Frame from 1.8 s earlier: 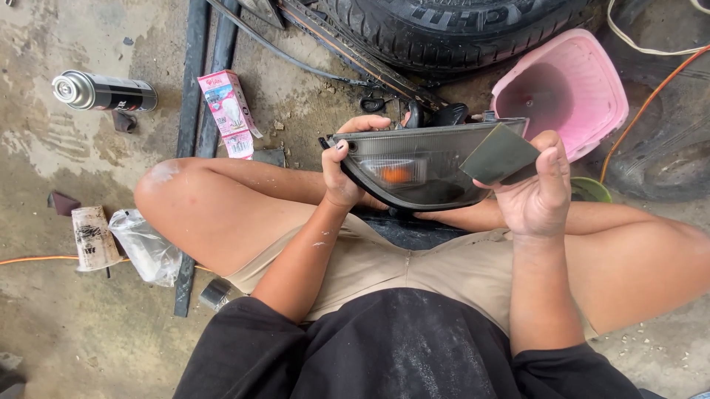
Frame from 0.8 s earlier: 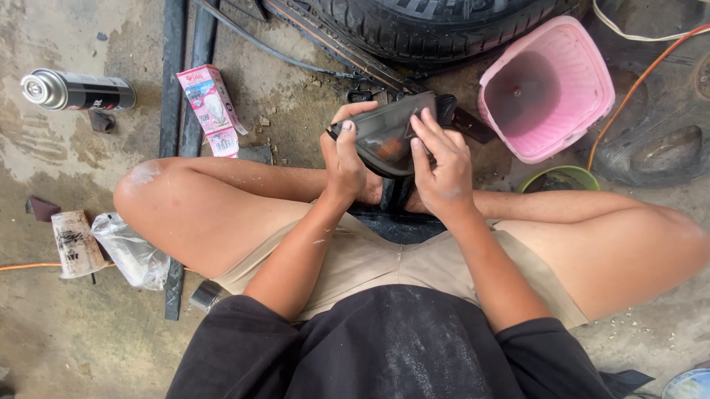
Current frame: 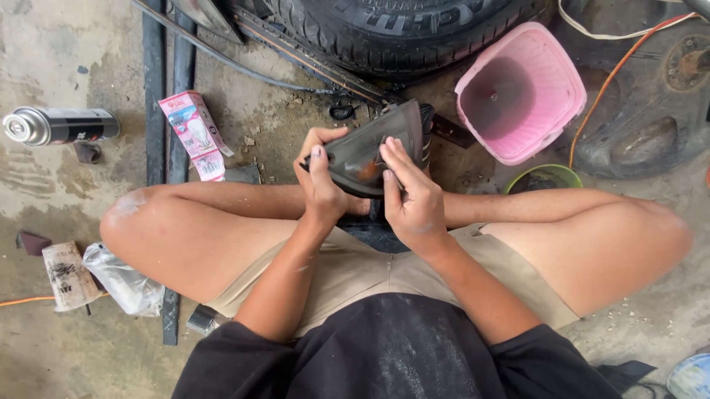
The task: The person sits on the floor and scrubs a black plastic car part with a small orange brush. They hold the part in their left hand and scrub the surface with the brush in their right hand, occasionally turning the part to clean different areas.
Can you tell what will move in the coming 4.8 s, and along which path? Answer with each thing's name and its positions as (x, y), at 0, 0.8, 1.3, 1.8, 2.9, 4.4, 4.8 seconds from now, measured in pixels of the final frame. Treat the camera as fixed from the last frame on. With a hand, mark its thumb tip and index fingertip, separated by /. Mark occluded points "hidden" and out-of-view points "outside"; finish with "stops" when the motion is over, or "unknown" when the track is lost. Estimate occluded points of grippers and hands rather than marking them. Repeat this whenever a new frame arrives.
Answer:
dark gray-green sandpaper piece: (388, 150) (392, 160) (396, 156) (403, 151) (382, 159) (383, 159) (399, 147)
left hand: (312, 145)/(345, 133) (357, 150)/(376, 155) (351, 142)/(373, 150) (352, 142)/(373, 150) (333, 133)/(357, 142) (339, 132)/(362, 141) (340, 133)/(364, 142)
right hand: (388, 169)/(379, 143) (391, 171)/(386, 155) (399, 160)/(393, 146) (406, 150)/(402, 137) (383, 163)/(376, 145) (387, 166)/(378, 147) (402, 151)/(396, 135)

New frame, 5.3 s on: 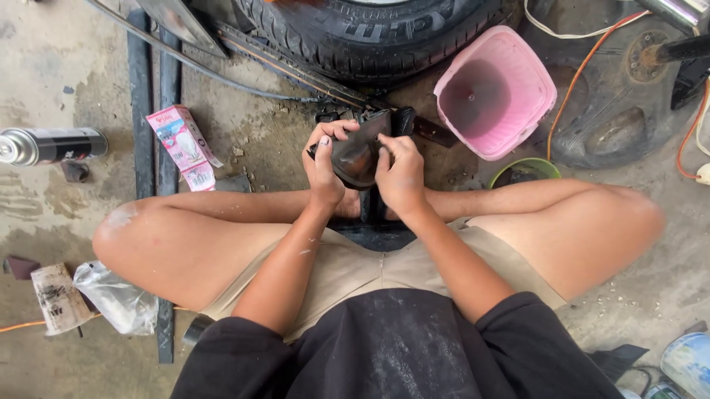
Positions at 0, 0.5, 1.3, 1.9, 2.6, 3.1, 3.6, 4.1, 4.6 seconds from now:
dark gray-green sandpaper piece: (382, 145) (384, 144) (384, 147) (370, 154) (382, 147) stops
right hand: (385, 149)/(378, 133) (389, 148)/(383, 131) (386, 150)/(381, 138) (370, 165)/(362, 147) (386, 155)/(380, 136) (385, 145)/(378, 132) stops

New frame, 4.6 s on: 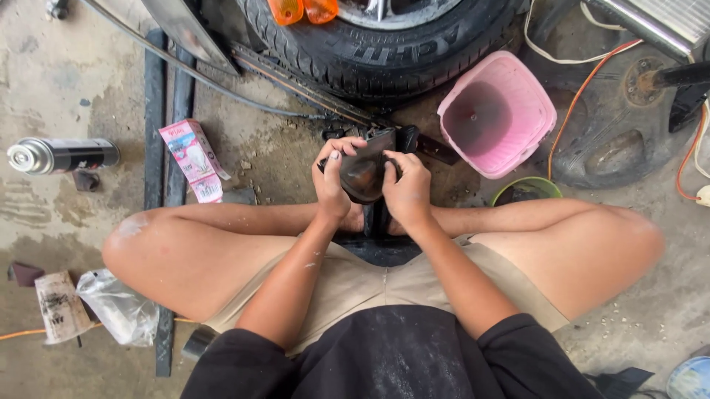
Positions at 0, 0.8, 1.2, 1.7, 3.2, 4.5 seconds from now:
dark gray-green sandpaper piece: (392, 165) (389, 165) (374, 168) stops
right hand: (390, 163)/(384, 152) (390, 164)/(385, 154) (378, 175)/(370, 163) (374, 181)/(368, 167) stops

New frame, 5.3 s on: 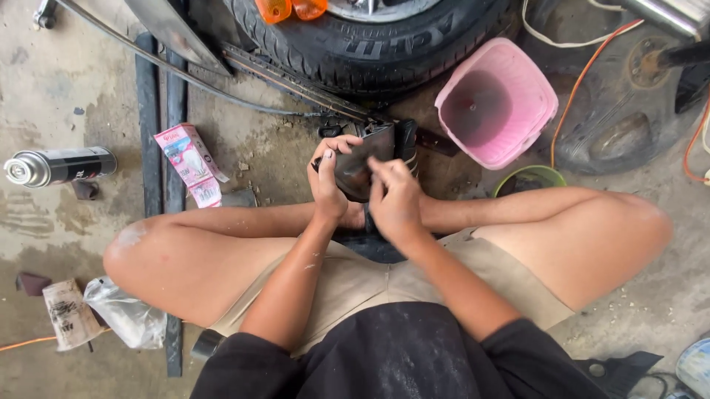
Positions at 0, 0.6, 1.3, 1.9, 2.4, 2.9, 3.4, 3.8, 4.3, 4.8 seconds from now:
left hand: (328, 149)/(349, 157) (334, 153)/(352, 160) (332, 155)/(351, 162) (338, 158)/(354, 166) (343, 164)/(358, 172) (345, 166)/(359, 171) stops
right hand: (376, 177)/(368, 160) (389, 170)/(383, 154) (380, 188)/(380, 159) (376, 176)/(387, 161) (362, 151)/(381, 147) (380, 155)/(380, 152) (373, 162)/(384, 156) (369, 181)/(374, 172) (371, 179)/(376, 170) (365, 173)/(381, 166)

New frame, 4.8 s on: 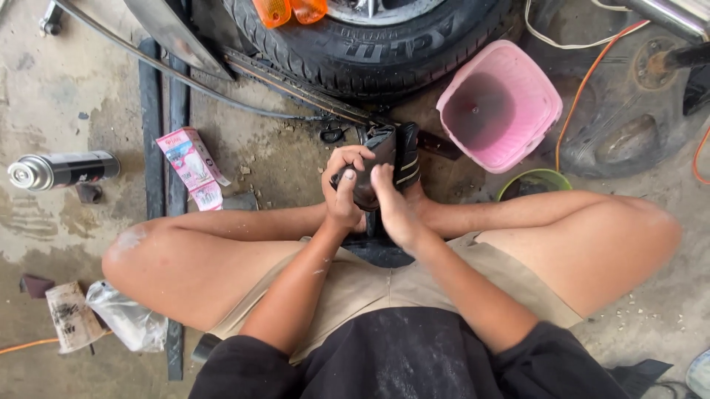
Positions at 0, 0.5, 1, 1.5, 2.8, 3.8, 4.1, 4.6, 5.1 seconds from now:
dark gray-green sandpaper piece: (382, 166) (386, 163) (388, 160) (384, 166) (374, 169) (370, 176) (369, 174) (368, 175) (371, 166)
left hand: (350, 170)/(362, 172) (352, 169)/(364, 172) (352, 167)/(365, 170) (343, 165)/(359, 169) (339, 159)/(355, 165) stops
right hand: (369, 174)/(386, 166) (386, 164)/(396, 158) (382, 154)/(394, 153) (376, 164)/(390, 157) (366, 180)/(371, 164) (355, 187)/(372, 172) (352, 190)/(368, 168) (351, 186)/(368, 171) (361, 194)/(357, 177)

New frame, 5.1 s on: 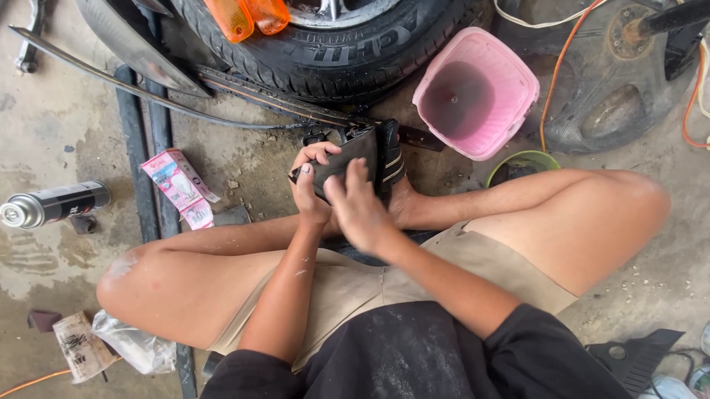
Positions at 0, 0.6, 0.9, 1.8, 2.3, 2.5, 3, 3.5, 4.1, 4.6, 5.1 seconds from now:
dark gray-green sandpaper piece: (349, 167) (341, 170) (335, 174) (338, 170) (360, 144) (359, 139) (351, 146) (361, 139) (354, 159) (357, 165) (363, 155)
left hand: (307, 164)/(325, 166) (295, 160)/(313, 163) (291, 162)/(310, 163) (294, 160)/(313, 161) (298, 160)/(318, 161) (296, 162)/(317, 163) (299, 163)/(322, 162) (306, 164)/(327, 161) (300, 164)/(322, 164) stops
right hand: (343, 196)/(337, 180) (315, 183)/(342, 162) (308, 197)/(331, 168) (313, 199)/(339, 172) (354, 165)/(353, 146) (349, 175)/(342, 157) (325, 185)/(336, 153) (359, 156)/(353, 137) (342, 187)/(342, 166) (349, 192)/(348, 170) (354, 167)/(360, 152)

